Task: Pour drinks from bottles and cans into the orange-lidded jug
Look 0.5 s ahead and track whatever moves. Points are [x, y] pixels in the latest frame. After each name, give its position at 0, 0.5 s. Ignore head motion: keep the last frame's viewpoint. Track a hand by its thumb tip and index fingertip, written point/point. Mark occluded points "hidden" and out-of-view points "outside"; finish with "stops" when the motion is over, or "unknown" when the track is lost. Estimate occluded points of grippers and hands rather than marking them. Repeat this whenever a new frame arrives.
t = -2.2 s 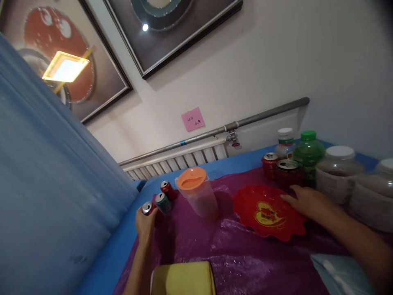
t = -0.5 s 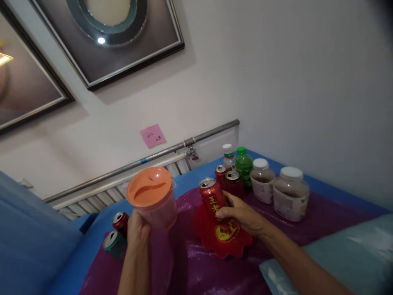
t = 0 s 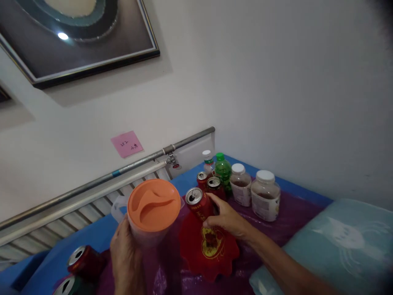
red drink can: [200, 206] [196, 215]
right hand: [205, 224]/[198, 196] [202, 235]/[193, 204]

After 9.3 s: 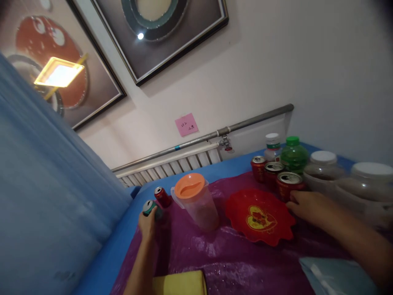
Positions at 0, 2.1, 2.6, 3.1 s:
clear jug with orange lid: [197, 202] [202, 185] [199, 188] hidden
teal green drink can: [152, 211] [243, 201] [243, 203] [241, 211]
left hand: [152, 203]/[149, 204] [192, 176]/[192, 176] [185, 178]/[187, 180] unknown
right hand: [290, 199]/[294, 209] [250, 216]/[240, 188] [248, 219]/[236, 192] [251, 228]/[234, 201]

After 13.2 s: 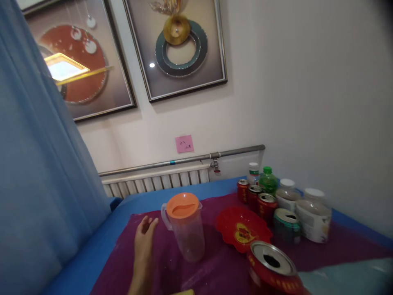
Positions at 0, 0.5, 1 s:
clear jug with orange lid: [187, 228] [187, 228] [189, 199]
left hand: [155, 223]/[152, 218] [173, 225]/[176, 227] [176, 192]/[175, 191]

